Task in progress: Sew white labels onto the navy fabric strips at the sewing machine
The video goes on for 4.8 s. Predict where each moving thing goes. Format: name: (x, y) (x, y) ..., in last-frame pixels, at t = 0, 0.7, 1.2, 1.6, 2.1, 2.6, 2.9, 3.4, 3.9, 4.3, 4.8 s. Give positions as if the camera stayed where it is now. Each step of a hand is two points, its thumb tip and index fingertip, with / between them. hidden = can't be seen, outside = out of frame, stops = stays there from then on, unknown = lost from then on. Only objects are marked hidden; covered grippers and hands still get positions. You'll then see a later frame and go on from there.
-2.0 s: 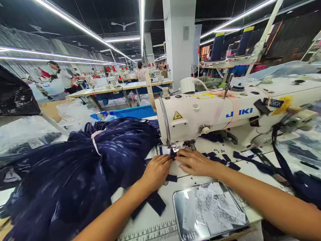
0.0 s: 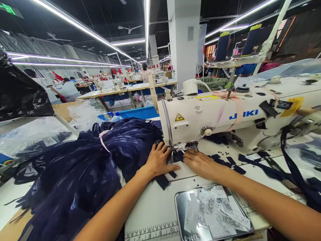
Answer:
navy fabric strip: (163, 149) (163, 147) (156, 150) (156, 150) hidden hidden hidden hidden hidden hidden hidden
navy fabric strip: (172, 174) (172, 174) (172, 174) (173, 184) (181, 189) (183, 177) (181, 179) (174, 174) (163, 183) (160, 180) (176, 176)
white printed label: hidden hidden hidden hidden hidden hidden hidden (202, 178) (172, 169) (171, 163) (174, 166)
small navy fabric tab: (178, 156) (177, 156) (179, 155) (181, 153) (186, 153) stops
left hand: (179, 169)/(173, 150) (180, 166)/(173, 152) (181, 175)/(174, 158) (166, 177)/(168, 174) (167, 175)/(167, 179) (172, 172)/(176, 169) (175, 174)/(175, 174) (179, 166)/(175, 171) (174, 165)/(174, 171) (175, 168)/(173, 170) (177, 171)/(174, 172)
right hand: (190, 160)/(187, 165) (184, 163)/(183, 165) (190, 153)/(187, 156) (189, 158)/(189, 157) (209, 172)/(210, 178) (218, 193)/(216, 198) (220, 186)/(215, 188) (200, 172)/(200, 175) (173, 161)/(174, 165) (172, 162)/(175, 162) (176, 165)/(177, 165)

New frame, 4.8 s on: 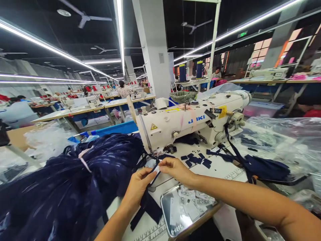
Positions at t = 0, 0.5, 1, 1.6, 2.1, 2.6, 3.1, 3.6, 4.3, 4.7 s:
navy fabric strip: (154, 171) (163, 166) (160, 170) (159, 175) (161, 172) (162, 172) (159, 175) (160, 165) stops
small navy fabric tab: (168, 159) (168, 159) (168, 159) (160, 164) (160, 165) (160, 165) hidden hidden hidden hidden
left hand: (159, 173)/(157, 176) (164, 167)/(164, 174) (158, 176)/(157, 181) (156, 179)/(154, 185) (158, 175)/(159, 176) (159, 176)/(159, 179) (156, 181)/(153, 185) (163, 175)/(164, 178) (164, 170)/(164, 173) (161, 171)/(162, 174)
right hand: (158, 169)/(160, 169) (185, 142)/(183, 144) (174, 162)/(175, 165) (164, 169)/(165, 169) (165, 168)/(167, 172) (165, 168)/(166, 173) (169, 176)/(165, 178) (170, 166)/(162, 166) (170, 164)/(161, 163) (169, 162)/(161, 163)

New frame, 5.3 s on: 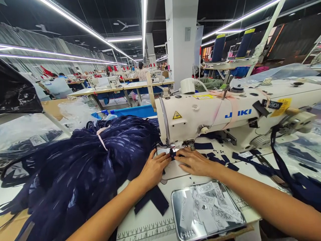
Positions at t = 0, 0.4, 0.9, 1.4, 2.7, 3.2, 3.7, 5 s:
navy fabric strip: (172, 155) (172, 154) (171, 154) (165, 152) (161, 146) (160, 145) hidden hidden
left hand: (160, 166)/(173, 160) (163, 168)/(173, 160) (160, 162)/(171, 156) (165, 157)/(164, 153) (167, 153)/(167, 152) (165, 152)/(165, 151) (146, 177)/(150, 175) (153, 205)/(155, 209)
right hand: (180, 165)/(174, 160) (180, 166)/(174, 160) (179, 164)/(173, 155) (179, 161)/(180, 154) (183, 161)/(181, 165) (187, 153)/(185, 158) (186, 153)/(188, 156) (187, 157)/(187, 159)

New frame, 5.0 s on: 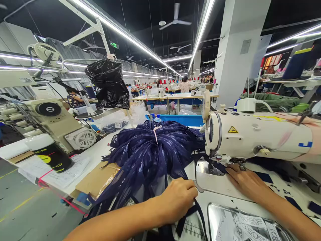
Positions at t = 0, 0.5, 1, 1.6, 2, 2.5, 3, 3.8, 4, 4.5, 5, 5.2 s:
navy fabric strip: (197, 206) (216, 178) (207, 169) (211, 169) (214, 171) (213, 172) (210, 169) (211, 171) (213, 173) (212, 170) (208, 169) (217, 163)
white printed label: hidden hidden hidden hidden hidden (239, 213) (247, 204) (216, 169) (216, 169) (215, 168) hidden hidden
small navy fabric tab: (220, 167) (220, 167) (225, 167) (227, 164) stops
left hand: (191, 196)/(192, 201) (208, 177)/(216, 178) (210, 171)/(206, 174) (214, 170)/(213, 173) (220, 174)/(213, 177) (218, 175)/(215, 177) (218, 173)/(213, 175) (222, 172)/(216, 174) (221, 172)/(214, 174) (222, 173)/(215, 174) (214, 169)/(210, 174) (215, 168)/(213, 175)
right hand: (230, 172)/(229, 176) (232, 173)/(229, 174) (237, 169)/(240, 175) (241, 164)/(241, 169) (258, 208)/(258, 213) (243, 213)/(238, 211) (240, 187)/(246, 191) (222, 167)/(219, 166) (224, 165)/(222, 171) (218, 168)/(220, 174) (260, 174)/(260, 173) (258, 172)/(259, 169)

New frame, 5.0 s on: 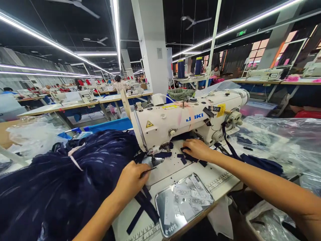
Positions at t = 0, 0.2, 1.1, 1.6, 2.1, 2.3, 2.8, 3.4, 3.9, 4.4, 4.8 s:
navy fabric strip: (147, 172) (156, 160) (154, 172) (155, 171) (156, 172) (156, 172) (154, 174) (155, 162) (154, 161) (154, 160) (154, 163)
small navy fabric tab: (163, 155) (163, 155) (154, 163) (155, 162) (155, 163) (155, 163) hidden hidden hidden hidden hidden
left hand: (151, 169)/(151, 176) (155, 166)/(155, 173) (153, 178)/(151, 183) (151, 178)/(150, 182) (153, 176)/(153, 179) (153, 176)/(153, 180) (151, 180)/(149, 183) (158, 174)/(158, 177) (158, 171)/(159, 173) (157, 168)/(159, 170) (149, 171)/(154, 171)
right hand: (183, 150)/(183, 150) (183, 150)/(183, 147) (159, 170)/(160, 169) (162, 167)/(163, 171) (160, 168)/(161, 174) (159, 169)/(160, 174) (164, 176)/(161, 179) (164, 163)/(158, 166) (165, 161)/(157, 163) (163, 160)/(156, 161) (164, 168)/(158, 166)

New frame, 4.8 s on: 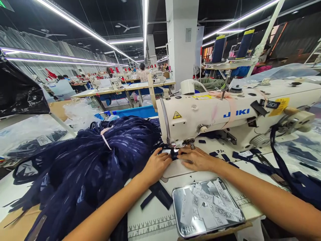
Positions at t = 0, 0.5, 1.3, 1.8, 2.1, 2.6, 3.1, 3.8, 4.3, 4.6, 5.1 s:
navy fabric strip: (173, 155) (172, 154) (171, 153) (163, 149) (163, 148) (163, 147) (163, 145) hidden hidden hidden hidden
navy fabric strip: hidden hidden hidden hidden hidden hidden hidden (169, 178) (182, 163) (177, 163) (172, 163)
white printed label: hidden hidden hidden hidden hidden hidden hidden hidden (196, 191) (195, 193) (178, 172)
left hand: (167, 161)/(172, 163) (164, 166)/(174, 160) (162, 160)/(171, 155) (165, 156)/(167, 149) (165, 155)/(168, 149) (166, 154)/(168, 150) (168, 151)/(167, 151) (169, 172)/(162, 171) (180, 164)/(177, 168) (179, 167)/(175, 170) (181, 166)/(176, 168)
right hand: (183, 162)/(176, 159) (180, 166)/(174, 159) (179, 163)/(174, 153) (184, 162)/(183, 158) (189, 158)/(186, 161) (184, 160)/(183, 163) (181, 160)/(180, 162) (185, 155)/(186, 153) (199, 189)/(197, 190) (199, 189)/(199, 193) (182, 166)/(187, 166)

